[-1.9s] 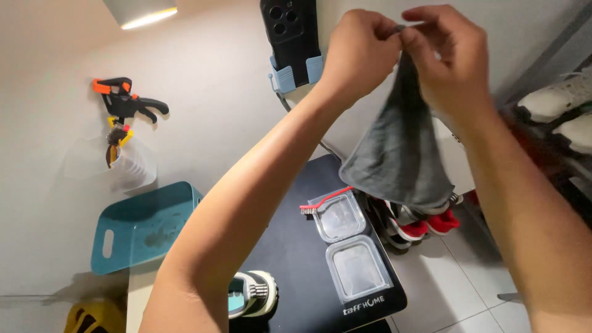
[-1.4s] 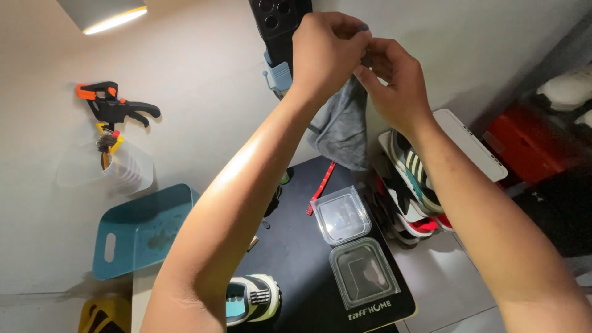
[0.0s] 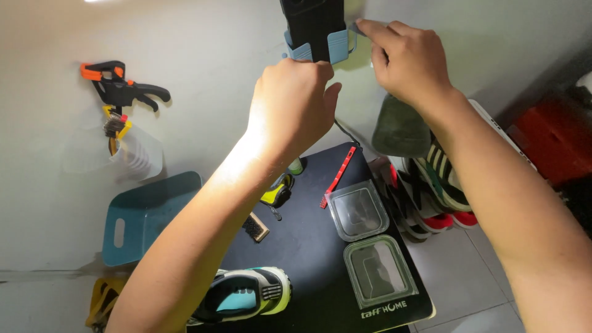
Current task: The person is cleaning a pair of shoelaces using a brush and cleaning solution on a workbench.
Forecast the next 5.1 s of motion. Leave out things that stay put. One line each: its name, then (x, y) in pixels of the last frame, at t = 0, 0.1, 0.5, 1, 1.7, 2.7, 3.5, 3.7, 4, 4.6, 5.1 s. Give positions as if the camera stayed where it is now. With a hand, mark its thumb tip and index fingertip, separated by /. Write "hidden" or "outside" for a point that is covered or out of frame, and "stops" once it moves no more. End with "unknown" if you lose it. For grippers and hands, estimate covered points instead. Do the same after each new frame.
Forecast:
grey cloth: (401, 120) (405, 123) (394, 134) (365, 115) stops
thin red brush: (339, 176) (339, 176) (339, 176) (343, 168) (340, 142) (333, 167) (338, 175) (337, 175) (335, 177) (330, 179) (330, 179)
clear plastic container: (357, 211) (357, 211) (357, 211) (357, 211) (352, 205) (344, 195) stops
clear plastic container: (379, 271) (379, 271) (379, 271) (379, 271) (379, 271) (379, 271) (377, 264) (374, 260) (370, 253) (373, 245) (373, 245)
left hand: (333, 90)/(314, 96) (330, 105)/(309, 112) (319, 155)/(315, 156) (332, 175)/(327, 173) (323, 162)/(322, 162) (312, 177)/(311, 183) (321, 185)/(323, 179) (322, 185)/(320, 174) (325, 189)/(315, 170) (222, 232)/(218, 211) (147, 314)/(145, 308)
right hand: (380, 45)/(358, 21) (379, 46)/(357, 22) (372, 76)/(353, 49) (375, 187)/(376, 173) (375, 189)/(367, 182) (363, 181)/(358, 177) (396, 240)/(388, 229) (389, 232)/(383, 225) (387, 226)/(380, 221) (317, 279)/(319, 251) (242, 308)/(247, 271)

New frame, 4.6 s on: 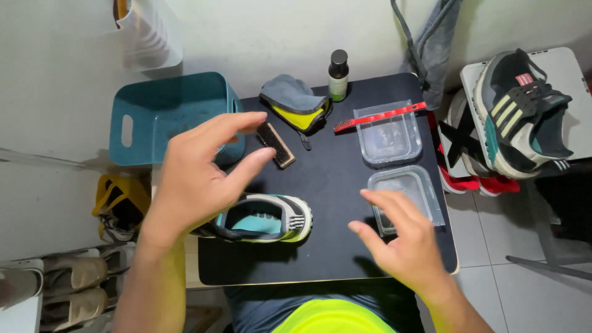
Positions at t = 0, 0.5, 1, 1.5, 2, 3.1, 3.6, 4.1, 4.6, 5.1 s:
black unlaced sneaker: (242, 219) (258, 208) (265, 219) (268, 222) (281, 222) (266, 228) (255, 240) (272, 246) (247, 203) (226, 202)
left hand: (268, 151)/(265, 123) (161, 222)/(158, 216) (176, 241)/(156, 225) (178, 249)/(146, 234) (173, 263)/(147, 235) (166, 259)/(125, 229) (133, 286)/(98, 255) (150, 307)/(96, 280) (173, 255)/(141, 222) (171, 253)/(151, 220)
right hand: (357, 223)/(365, 194) (266, 236)/(276, 199) (282, 210)/(274, 202) (294, 213)/(285, 196) (301, 199)/(287, 202) (256, 268)/(277, 190) (245, 270)/(269, 211) (246, 272)/(255, 269) (202, 237)/(209, 244) (185, 226)/(188, 221)

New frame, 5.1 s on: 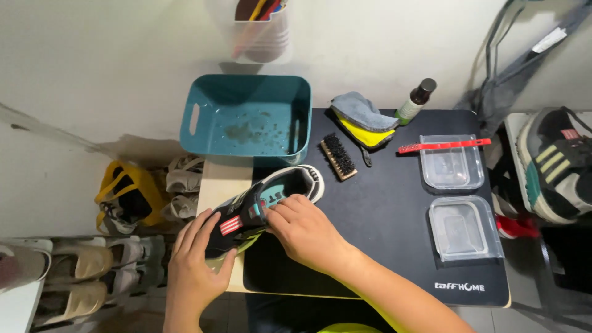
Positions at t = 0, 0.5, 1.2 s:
grey shoelace: (491, 56) (491, 56) (497, 40)
left hand: (231, 251)/(219, 214) (239, 254)/(212, 218) (242, 245)/(212, 223)
right hand: (267, 223)/(269, 219) (456, 144)/(457, 137) (485, 43)/(483, 51)

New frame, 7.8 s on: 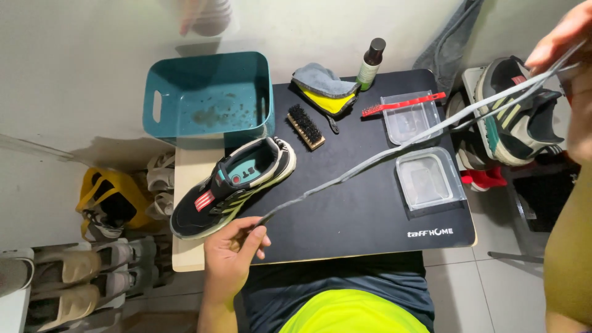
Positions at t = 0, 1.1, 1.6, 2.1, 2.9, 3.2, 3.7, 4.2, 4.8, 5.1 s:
grey shoelace: (407, 145) (314, 187) (304, 199) (315, 190) (306, 198) (305, 197) (312, 163) (319, 158) (322, 165) (321, 167)
wooden brush with black bristles: (305, 128) (305, 128) (305, 128) (305, 128) (298, 121) (322, 137) (354, 207) (346, 195) (351, 190) (351, 190)
left hand: (264, 231)/(267, 223) (254, 244)/(258, 232) (260, 247)/(264, 234) (263, 246)/(267, 233) (268, 249)/(269, 230) (278, 235)/(281, 215) (293, 188)/(286, 156) (311, 183)/(305, 152) (317, 168)/(310, 145) (314, 162)/(310, 145)

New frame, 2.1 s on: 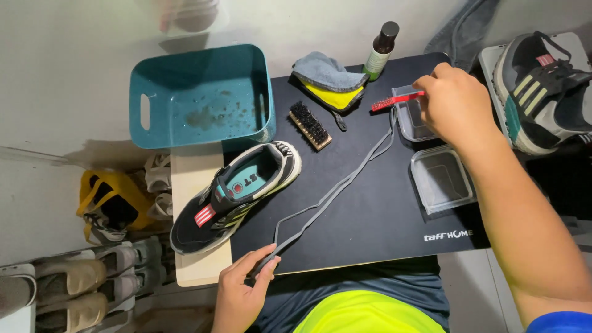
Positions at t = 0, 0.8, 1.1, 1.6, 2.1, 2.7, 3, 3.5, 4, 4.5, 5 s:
grey shoelace: (326, 199) (316, 209) (315, 210) (325, 179) (332, 174) (334, 177) (332, 177) (337, 177) (345, 173) (337, 181) (332, 187)
wooden brush with black bristles: (310, 126) (302, 122) (331, 142) (370, 217) (363, 210) (368, 203) (368, 203) (368, 203) (368, 203) (364, 203) (362, 206)
left hand: (273, 263)/(276, 248) (278, 268)/(278, 245) (290, 255)/(291, 231) (305, 209)/(294, 172) (325, 204)/(315, 167) (330, 182)/(320, 155) (326, 175)/(319, 154) (329, 175)/(322, 153) (349, 232)/(339, 220) (296, 224)/(312, 233) (340, 257)/(334, 246)
right hand: (425, 99)/(419, 87) (309, 141)/(312, 118) (341, 150)/(334, 122) (368, 229)/(378, 202) (356, 228)/(362, 209) (346, 225)/(352, 232) (350, 234)/(352, 240) (343, 239)/(333, 249) (351, 238)/(348, 240) (351, 225)/(360, 205) (356, 222)/(363, 199)

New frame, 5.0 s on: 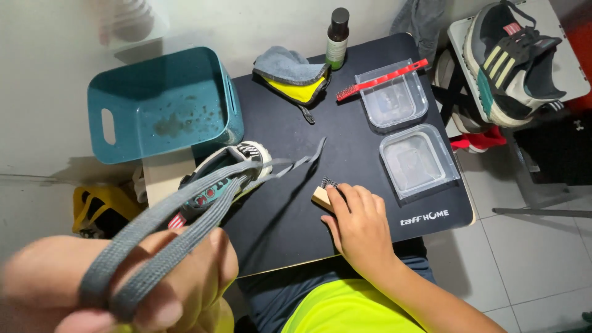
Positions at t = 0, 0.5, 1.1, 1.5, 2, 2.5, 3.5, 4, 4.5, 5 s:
grey shoelace: (217, 190) (368, 5) (295, 183) (291, 187) (292, 185) stops
wooden brush with black bristles: (328, 197) (355, 212) (430, 179) (417, 88) (389, 94) (383, 96) (389, 89) (389, 89) (395, 86) (384, 81)
left hand: (210, 263)/(233, 248) (244, 212)/(262, 214) (254, 233)/(265, 241) (271, 239)/(273, 241) (285, 238)/(286, 236) (286, 235)/(288, 237) stops
right hand: (326, 213)/(329, 189) (367, 210)/(361, 178) (445, 164)/(417, 154) (418, 99)/(414, 72) (394, 105)/(388, 87) (400, 98)/(385, 93) (393, 100)/(395, 80) (393, 99)/(395, 79) (401, 97)/(400, 77) (390, 90)/(389, 73)

